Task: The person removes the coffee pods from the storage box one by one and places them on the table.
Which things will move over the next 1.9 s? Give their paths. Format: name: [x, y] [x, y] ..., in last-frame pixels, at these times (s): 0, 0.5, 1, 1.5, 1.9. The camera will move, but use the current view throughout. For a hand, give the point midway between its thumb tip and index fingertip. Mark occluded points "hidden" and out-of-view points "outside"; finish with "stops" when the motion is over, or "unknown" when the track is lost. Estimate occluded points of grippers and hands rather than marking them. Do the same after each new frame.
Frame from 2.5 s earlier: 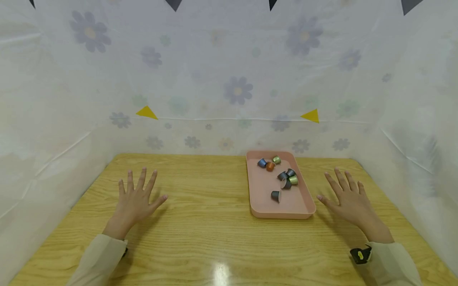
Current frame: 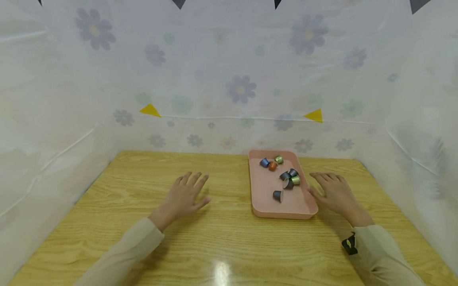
left hand: [210, 187] [219, 189] [231, 188] [242, 184] [248, 183]
right hand: [311, 182] [309, 181] [307, 178] [305, 177] [303, 177]

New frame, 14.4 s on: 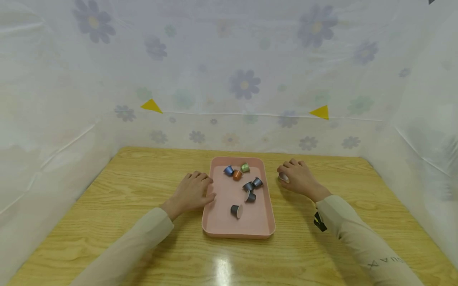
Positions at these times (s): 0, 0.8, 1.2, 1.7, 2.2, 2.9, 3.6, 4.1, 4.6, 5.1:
right hand: [281, 178] [280, 178] [279, 177] [277, 175] [270, 179] [258, 190] [250, 197] stops

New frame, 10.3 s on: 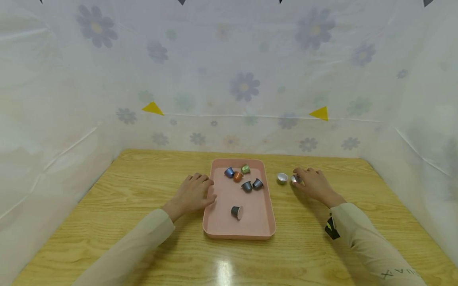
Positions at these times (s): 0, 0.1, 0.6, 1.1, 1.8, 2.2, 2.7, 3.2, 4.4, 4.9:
right hand: [296, 179] [296, 179] [296, 179] [295, 176] [286, 177] [278, 181] [268, 187] [259, 196] [241, 212] [238, 213]

